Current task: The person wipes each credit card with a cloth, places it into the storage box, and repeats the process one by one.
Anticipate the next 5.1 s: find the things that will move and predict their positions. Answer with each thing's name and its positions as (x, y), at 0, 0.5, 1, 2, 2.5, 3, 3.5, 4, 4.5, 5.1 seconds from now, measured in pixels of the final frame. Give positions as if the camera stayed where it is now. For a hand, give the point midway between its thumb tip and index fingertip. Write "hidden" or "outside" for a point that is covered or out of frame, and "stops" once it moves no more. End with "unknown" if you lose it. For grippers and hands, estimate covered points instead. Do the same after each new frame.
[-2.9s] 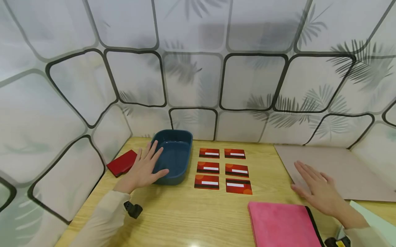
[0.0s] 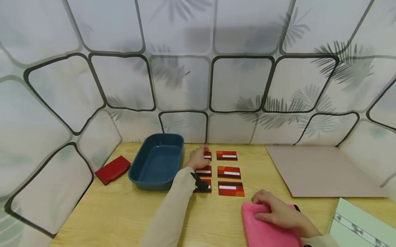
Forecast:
red credit card: (207, 156) (208, 156) (204, 155) (204, 154) (205, 148) (208, 151) (221, 157) (226, 167) hidden hidden
pink cloth with black trim: (270, 228) (270, 228) (269, 228) (269, 227) (271, 224) (269, 222) (263, 214) (249, 203) (243, 195) (240, 190)
left hand: (208, 154) (207, 156) (205, 156) (205, 154) (201, 147) (206, 149) (217, 155) (224, 164) (225, 163) (219, 163)
right hand: (253, 212) (253, 212) (253, 211) (253, 211) (255, 203) (255, 196) (248, 190) (235, 181) (225, 172) (224, 171)

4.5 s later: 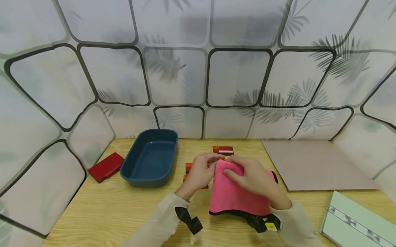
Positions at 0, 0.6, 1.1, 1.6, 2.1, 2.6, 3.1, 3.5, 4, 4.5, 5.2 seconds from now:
red credit card: hidden hidden (217, 165) (220, 163) (216, 158) (220, 161) hidden hidden hidden (220, 165) (220, 155)
pink cloth with black trim: (241, 191) (239, 187) (244, 186) (252, 184) (262, 184) (247, 192) (240, 191) (240, 189) (242, 188) (251, 185) (266, 179)
left hand: (223, 160) (216, 160) (216, 162) (210, 159) (205, 154) (211, 158) (220, 164) (220, 163) (218, 163) (216, 160) (207, 153)
right hand: (223, 168) (221, 167) (230, 167) (239, 163) (248, 160) (230, 169) (222, 170) (223, 168) (225, 167) (233, 164) (252, 156)

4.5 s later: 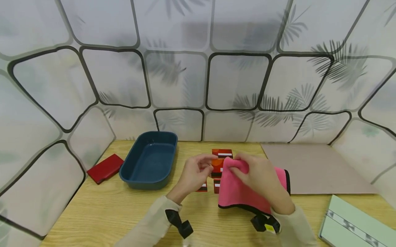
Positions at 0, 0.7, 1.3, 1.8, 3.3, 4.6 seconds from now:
red credit card: (219, 167) (219, 157) (220, 160) hidden (217, 163) (204, 143)
pink cloth with black trim: (250, 187) (265, 181) (252, 185) (237, 186) (264, 176) (257, 176)
left hand: (215, 163) (206, 155) (209, 156) (216, 161) (204, 158) (196, 150)
right hand: (232, 166) (250, 159) (236, 163) (221, 170) (251, 156) (249, 154)

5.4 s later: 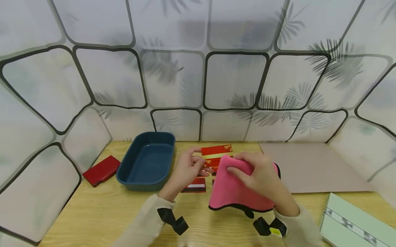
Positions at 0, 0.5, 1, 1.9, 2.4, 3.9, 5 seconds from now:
red credit card: (217, 154) hidden hidden (217, 162) (213, 153) hidden (220, 162)
pink cloth with black trim: (241, 185) (235, 187) (237, 187) (248, 183) (259, 180) (238, 190) (252, 183)
left hand: (206, 154) (217, 160) (216, 161) (208, 157) (200, 152) (217, 165) (211, 160)
right hand: (228, 166) (221, 168) (226, 166) (240, 160) (248, 156) (224, 168) (238, 161)

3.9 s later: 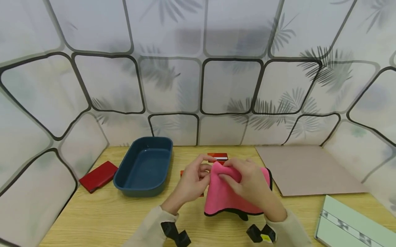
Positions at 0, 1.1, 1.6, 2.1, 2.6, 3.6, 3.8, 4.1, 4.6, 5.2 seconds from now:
red credit card: hidden (218, 165) (214, 157) (213, 158) (218, 161) (216, 165) (216, 165) (218, 167) (220, 164) (208, 159)
pink cloth with black trim: (235, 192) (249, 185) (260, 179) (253, 185) (240, 193) (242, 190) (244, 189) (250, 188) (258, 184) (257, 182)
left hand: (214, 168) (209, 163) (201, 157) (200, 158) (212, 165) (216, 166) (214, 166) (213, 165) (206, 162) (195, 155)
right hand: (221, 171) (235, 164) (249, 155) (239, 163) (224, 173) (225, 170) (230, 169) (234, 167) (243, 160) (246, 159)

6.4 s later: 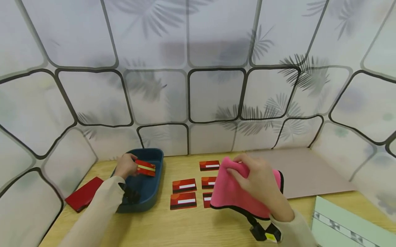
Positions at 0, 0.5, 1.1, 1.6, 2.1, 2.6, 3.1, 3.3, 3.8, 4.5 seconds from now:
left hand: (136, 164) (136, 161) (152, 154) (179, 155) (202, 164) (203, 165) (202, 164) (202, 163) (203, 164) (202, 160)
right hand: (231, 168) (228, 170) (228, 170) (232, 170) (236, 167) (236, 166) (239, 162) (238, 163) (233, 162) (234, 164)

